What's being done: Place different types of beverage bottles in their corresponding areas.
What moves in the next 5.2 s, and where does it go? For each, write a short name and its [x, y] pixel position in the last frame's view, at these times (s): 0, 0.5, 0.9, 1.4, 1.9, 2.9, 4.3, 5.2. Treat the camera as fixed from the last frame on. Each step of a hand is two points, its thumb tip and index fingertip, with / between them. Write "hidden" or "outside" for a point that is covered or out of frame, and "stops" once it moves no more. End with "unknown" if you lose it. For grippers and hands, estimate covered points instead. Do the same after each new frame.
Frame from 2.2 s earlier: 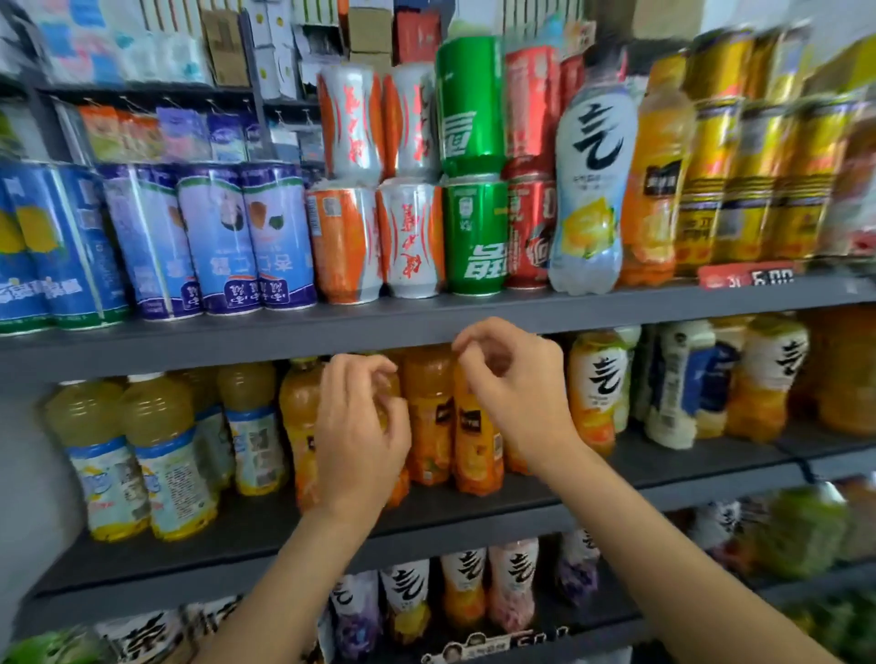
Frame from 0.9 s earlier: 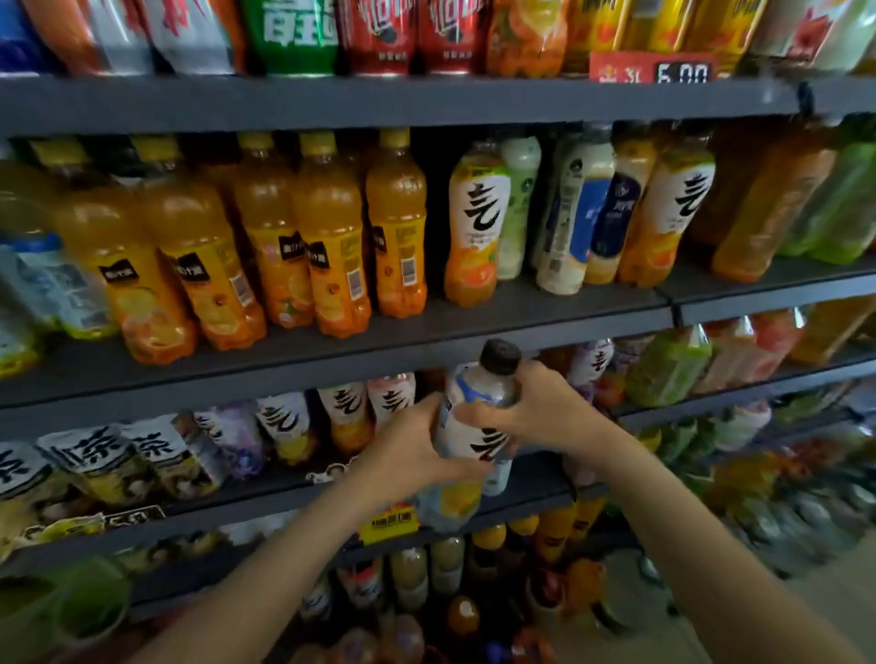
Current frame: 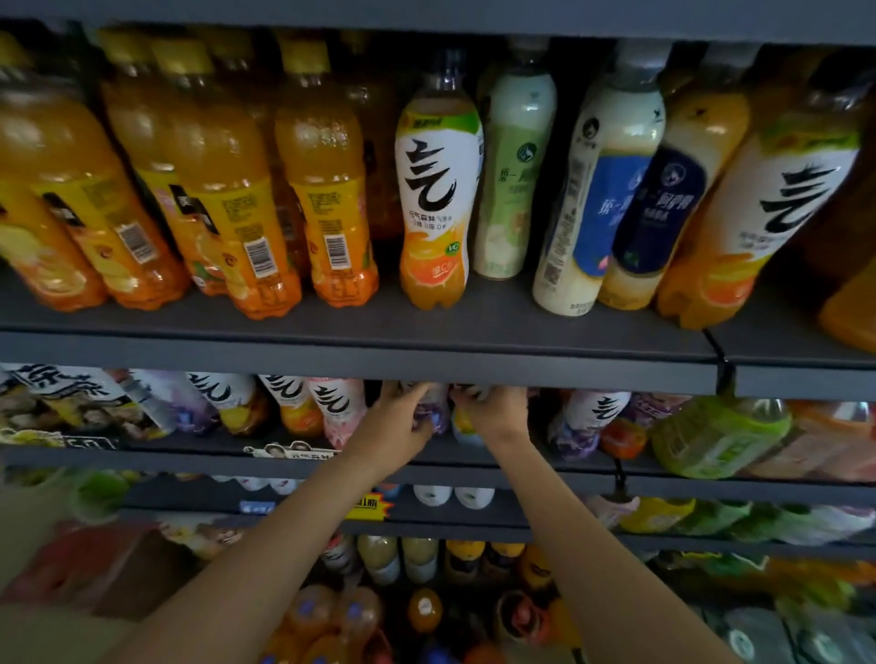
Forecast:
orange soda bottle with white label: [438, 192] [438, 192] [435, 199] [583, 447] [535, 425] [526, 421] stops
orange soda bottle with white label: [760, 205] [760, 205] [760, 205] [760, 205] [760, 205] [760, 205] [486, 452] [390, 415]
left hand: [429, 418]/[438, 367] [451, 416]/[464, 412] [355, 329]/[378, 332] [479, 451]/[474, 425] [496, 415]/[466, 405] [597, 358]/[615, 355] [509, 512]/[464, 415] [354, 388]/[303, 373]
right hand: [454, 387]/[474, 376] [467, 412]/[475, 423] [388, 191]/[463, 164] [548, 464]/[579, 392] [503, 428]/[557, 419] [651, 368]/[641, 393] [478, 464]/[489, 352] [354, 429]/[422, 373]

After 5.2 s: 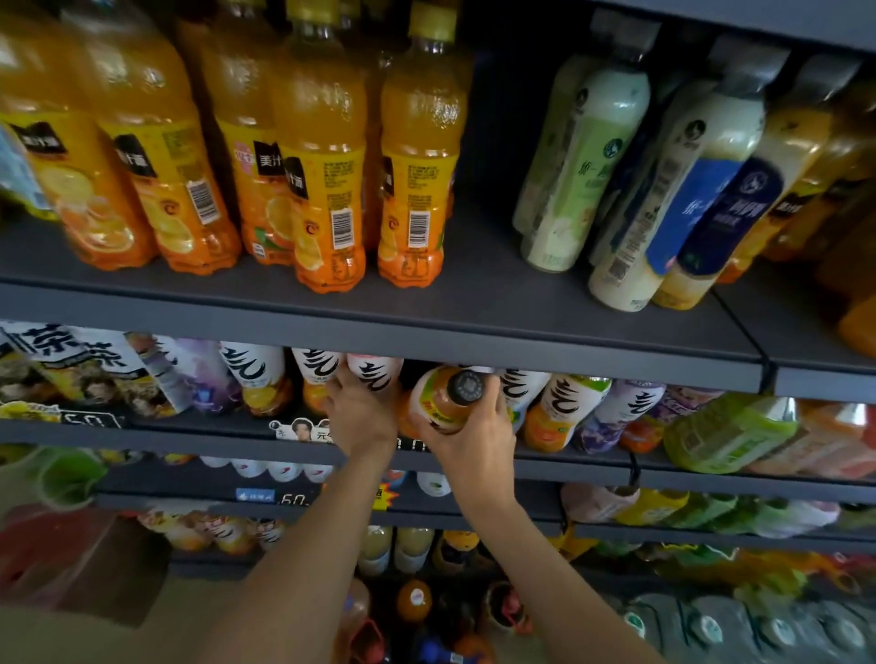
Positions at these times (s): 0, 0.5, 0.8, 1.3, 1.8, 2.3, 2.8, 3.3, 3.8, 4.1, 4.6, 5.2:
orange soda bottle with white label: [441, 400] [406, 386] stops
amber jasmine tea bottle: [861, 326] [861, 326] [861, 326] [861, 326] [861, 326] [861, 326] outside outside outside outside outside outside
left hand: [392, 373]/[338, 354] [376, 383]/[334, 368] [381, 381]/[332, 365] [367, 402]/[327, 364] [486, 348]/[481, 318] [722, 269]/[710, 229] outside outside/[849, 244] outside/[837, 238] outside outside outside
right hand: [410, 411]/[477, 359] [391, 377]/[427, 352] [392, 374]/[428, 369] [407, 370]/[435, 360] [553, 326]/[568, 316] [785, 268]/[850, 243] outside outside outside outside outside outside

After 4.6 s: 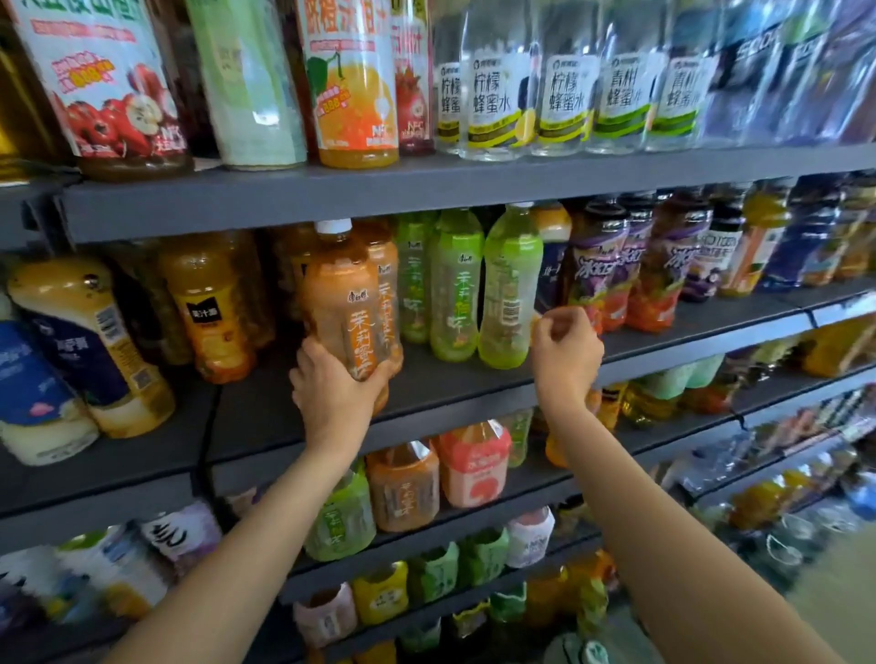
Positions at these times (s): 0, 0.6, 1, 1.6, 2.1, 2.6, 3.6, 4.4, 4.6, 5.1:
milk tea bottle with navy label: [550, 257] [550, 257] [550, 257] [546, 279] [560, 272] [620, 310] outside [82, 362] [89, 362] [95, 352]
Minute Maid orange juice bottle: [208, 308] [208, 308] [208, 308] [208, 308] [208, 308] [208, 308] [208, 308] [204, 311] [217, 306] [222, 349]
left hand: [388, 359]/[319, 334] [449, 366]/[399, 355] [544, 299]/[495, 273] [528, 284]/[478, 247] [520, 295]/[462, 254] [555, 316]/[524, 279] outside [101, 384]/[40, 368] [107, 382]/[44, 361] [113, 378]/[49, 350]
right hand: [551, 313]/[548, 316] [591, 289]/[591, 287] [603, 281]/[609, 270] [534, 257]/[558, 196] [547, 284]/[564, 215] [599, 317]/[608, 237] outside [182, 365]/[239, 331] [184, 347]/[240, 316] [188, 413]/[251, 366]

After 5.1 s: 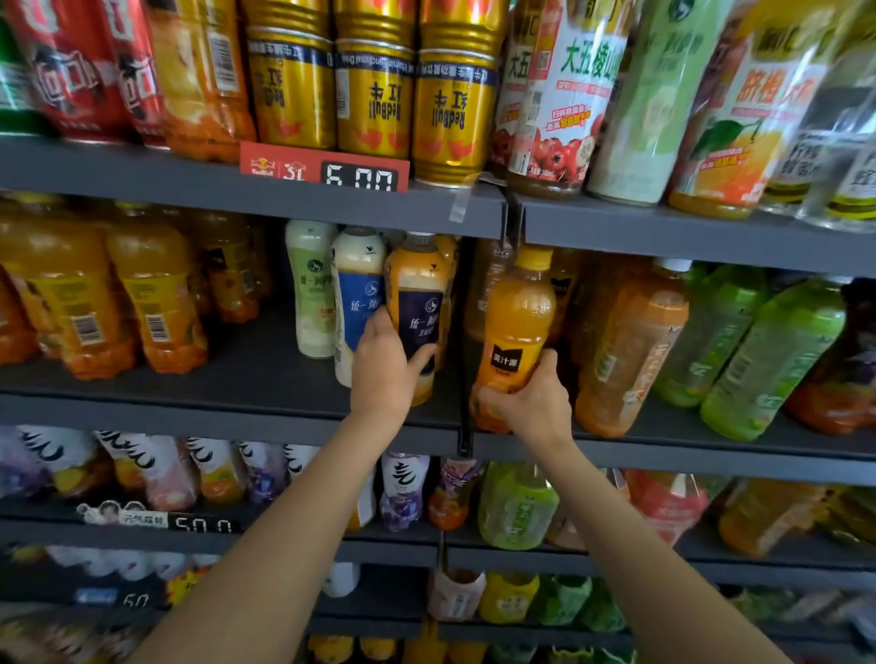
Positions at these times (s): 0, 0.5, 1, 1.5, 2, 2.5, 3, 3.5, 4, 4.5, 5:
milk tea bottle with navy label: [418, 315] [364, 307] [364, 307] [364, 307] [364, 307] [364, 307] [412, 311] stops
Minute Maid orange juice bottle: [515, 340] [396, 337] [234, 312] [224, 300] [174, 281] [162, 295] stops
Minute Maid orange juice bottle: [563, 290] [563, 290] [563, 290] [563, 290] [563, 290] [563, 290] [563, 290] [563, 290] [558, 279] [535, 302] [487, 361]
Minute Maid orange juice bottle: [157, 290] [157, 290] [138, 286] [176, 273] hidden hidden hidden hidden hidden hidden hidden
left hand: [430, 339]/[391, 305] [373, 376]/[359, 335] [178, 355]/[160, 315] [195, 340]/[209, 292] [124, 347]/[124, 312] [262, 347]/[265, 315] [375, 360]/[359, 333] [435, 363]/[409, 339] [488, 365]/[479, 338] [485, 354]/[474, 342] [518, 396]/[477, 333]
right hand: [475, 384]/[525, 359] [349, 418]/[395, 352] [192, 357]/[253, 330] [185, 340]/[248, 310] [139, 334]/[205, 298] [352, 296]/[385, 285] [389, 357]/[444, 347] [497, 341]/[529, 326] [529, 312]/[576, 298] [509, 331]/[562, 323] [475, 427]/[486, 393]

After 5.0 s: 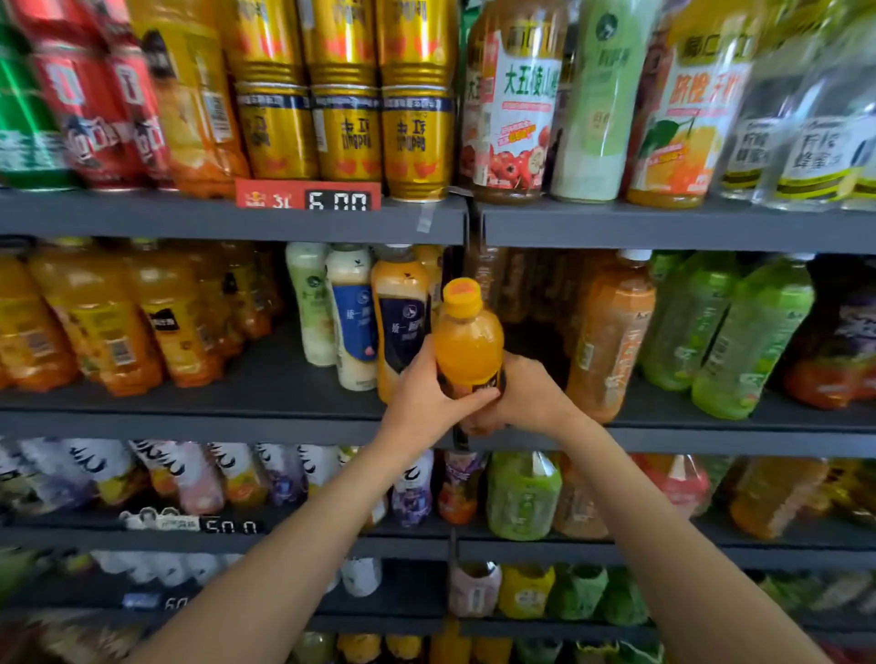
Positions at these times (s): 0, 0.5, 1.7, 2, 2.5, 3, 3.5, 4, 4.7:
amber jasmine tea bottle: [610, 338] [610, 338] [610, 338] [610, 338] [610, 338] [609, 334] [561, 329] [556, 314] hidden
Minute Maid orange juice bottle: [468, 356] [326, 350] [225, 315] [230, 313] [226, 321] stops
left hand: [498, 386]/[459, 332] [355, 373]/[317, 331] [145, 349]/[115, 329] [126, 359]/[99, 331] [290, 358]/[294, 328] [498, 386]/[498, 360] [578, 402]/[533, 350] [565, 367]/[542, 337] outside
right hand: [463, 418]/[470, 386] [331, 424]/[330, 373] [191, 352]/[248, 326] [198, 354]/[251, 331] [379, 357]/[366, 356] [575, 361]/[632, 348] [559, 369]/[580, 350] [689, 373]/[679, 371] outside

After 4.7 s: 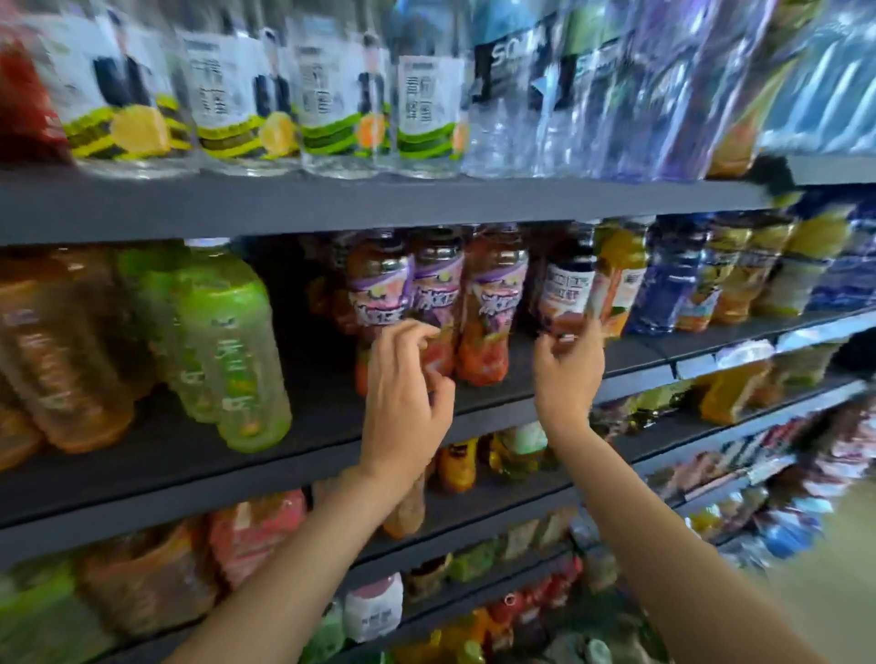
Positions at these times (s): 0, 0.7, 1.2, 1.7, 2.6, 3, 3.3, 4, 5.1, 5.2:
dark grape juice bottle: [568, 285] [567, 286] [571, 266] hidden outside outside hidden hidden hidden hidden
left hand: [434, 365]/[437, 326] [470, 349]/[468, 314] [459, 358]/[442, 285] outside outside outside unknown
right hand: [545, 330]/[557, 324] [540, 294]/[599, 283] [496, 279]/[591, 271] outside outside outside outside outside outside unknown

